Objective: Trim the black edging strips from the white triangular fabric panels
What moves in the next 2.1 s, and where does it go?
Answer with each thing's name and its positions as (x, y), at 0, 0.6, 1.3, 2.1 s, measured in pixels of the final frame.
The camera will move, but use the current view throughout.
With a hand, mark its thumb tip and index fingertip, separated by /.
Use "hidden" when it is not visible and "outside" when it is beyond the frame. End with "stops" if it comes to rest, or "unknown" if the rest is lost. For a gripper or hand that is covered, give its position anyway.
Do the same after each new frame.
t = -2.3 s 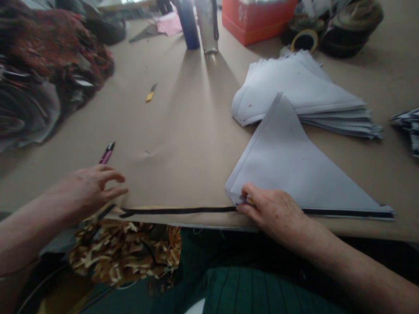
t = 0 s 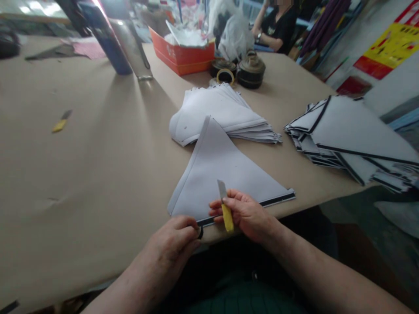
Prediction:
white triangular fabric panel: (219, 170) (221, 176) (268, 222) (282, 195)
yellow-handled blade: (226, 209) (272, 172) (327, 257) (252, 210)
black edging tape with tan backing: (200, 230) (198, 212) (243, 239) (252, 238)
left hand: (198, 236)/(197, 250) (198, 214)/(196, 227) (240, 239)/(238, 252) (246, 242)/(248, 254)
right hand: (224, 197)/(226, 200) (269, 179)/(271, 178) (320, 260)/(323, 267) (251, 228)/(247, 234)

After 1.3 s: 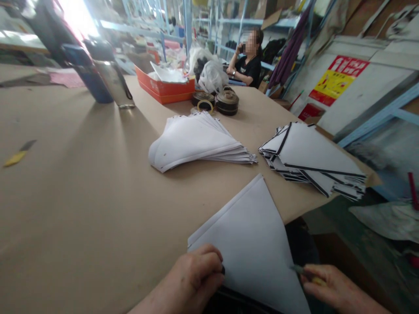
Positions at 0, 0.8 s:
white triangular fabric panel: (252, 244) (255, 218)
yellow-handled blade: (309, 276) (229, 237)
left hand: (220, 271)/(218, 287) (224, 274)/(227, 288)
right hand: (303, 280)/(307, 288) (227, 258)/(226, 264)

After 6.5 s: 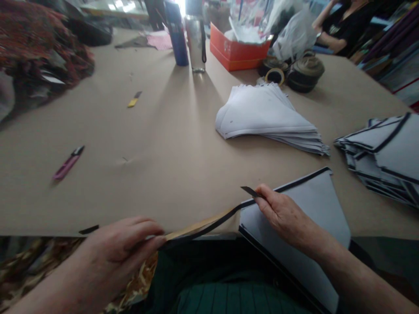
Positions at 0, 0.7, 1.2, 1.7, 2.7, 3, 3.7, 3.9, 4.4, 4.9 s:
white triangular fabric panel: (314, 214) (314, 214) (314, 214) (296, 231) outside outside stops
white triangular fabric panel: (262, 112) (262, 112) (262, 112) (262, 112) (262, 112) (262, 112) (252, 109) (259, 119) (271, 168) (276, 170)
yellow-handled blade: (253, 193) (244, 209) (251, 201) (337, 169) outside outside (355, 151) (334, 169) (293, 205) (288, 214)
black edging tape with tan backing: (193, 232) (235, 209) (243, 206) (254, 213) (245, 186) (242, 179) (243, 179) (241, 175) (250, 187) (264, 190)
left hand: (163, 237)/(163, 242) (232, 213)/(227, 220) (245, 218)/(241, 229) (249, 216)/(248, 229) unknown
right hand: (256, 199)/(254, 204) (250, 218)/(241, 213) (255, 207)/(256, 213) (334, 156)/(335, 162) outside (400, 98)/(398, 99) (274, 123)/(270, 127) (284, 142)/(279, 143) (300, 201)/(288, 196) (286, 211)/(279, 206)

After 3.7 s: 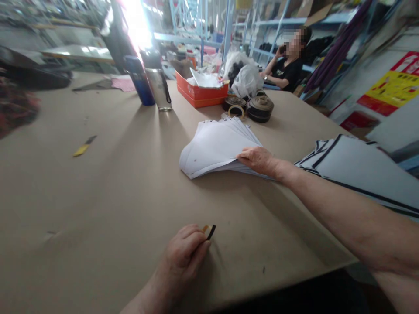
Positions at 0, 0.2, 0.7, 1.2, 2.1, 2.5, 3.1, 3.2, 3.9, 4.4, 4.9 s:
white triangular fabric panel: (216, 147) (221, 160) (242, 208) (246, 211) (239, 211) stops
yellow-handled blade: (309, 182) (297, 202) (269, 248) (264, 266) (308, 249) (336, 226) (325, 227) (322, 228) (308, 222) (296, 229) (299, 230)
black edging tape with tan backing: (210, 232) (205, 229) (216, 244) (226, 253) (269, 284) (271, 252) (269, 252) (268, 252) (265, 255) (245, 258) (211, 267)
left hand: (206, 242)/(207, 250) (203, 240)/(204, 248) (211, 254)/(214, 261) (225, 268)/(227, 277) unknown
right hand: (238, 159)/(236, 161) (247, 181)/(244, 181) (275, 242)/(263, 237) (261, 262)/(254, 256) (293, 257)/(300, 265) (324, 229)/(327, 234) (319, 231)/(322, 239) (318, 232)/(321, 240) (305, 235)/(299, 231) (298, 241)/(292, 236) (297, 241)/(293, 237)

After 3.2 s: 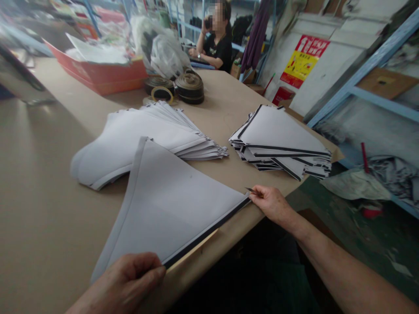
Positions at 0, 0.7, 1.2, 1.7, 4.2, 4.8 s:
yellow-handled blade: (253, 191) (238, 191) (231, 201) (234, 201) (110, 287) (111, 310)
black edging tape with tan backing: (206, 235) (201, 240) (181, 254) (140, 286) outside outside
left hand: (169, 271)/(156, 293) (169, 270)/(157, 292) (133, 294)/outside outside unknown
right hand: (250, 195)/(253, 202) (237, 204)/(232, 202) (234, 211)/(228, 209) (233, 212)/(231, 209) (113, 297)/(116, 299) outside

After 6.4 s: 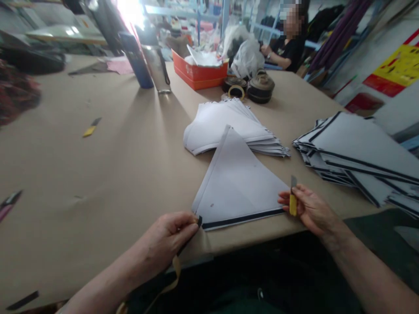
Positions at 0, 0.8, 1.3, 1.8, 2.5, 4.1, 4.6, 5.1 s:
white triangular fabric panel: (237, 185) (237, 185) (255, 201) (263, 208) (272, 203) stops
yellow-handled blade: (293, 197) (316, 225) (310, 235) (316, 245) (290, 218) (289, 157) stops
black edging tape with tan backing: (198, 222) (204, 224) (228, 214) (228, 213) (263, 230) (239, 197) stops
left hand: (200, 225)/(198, 237) (228, 228)/(218, 235) (227, 217)/(221, 229) (228, 218)/(226, 228) (265, 237)/(263, 249) unknown
right hand: (290, 188)/(292, 191) (308, 232)/(306, 237) (301, 235)/(295, 233) (304, 249)/(295, 251) (283, 227)/(270, 218) (286, 162)/(289, 168) (284, 163)/(283, 166) (283, 163)/(281, 162)

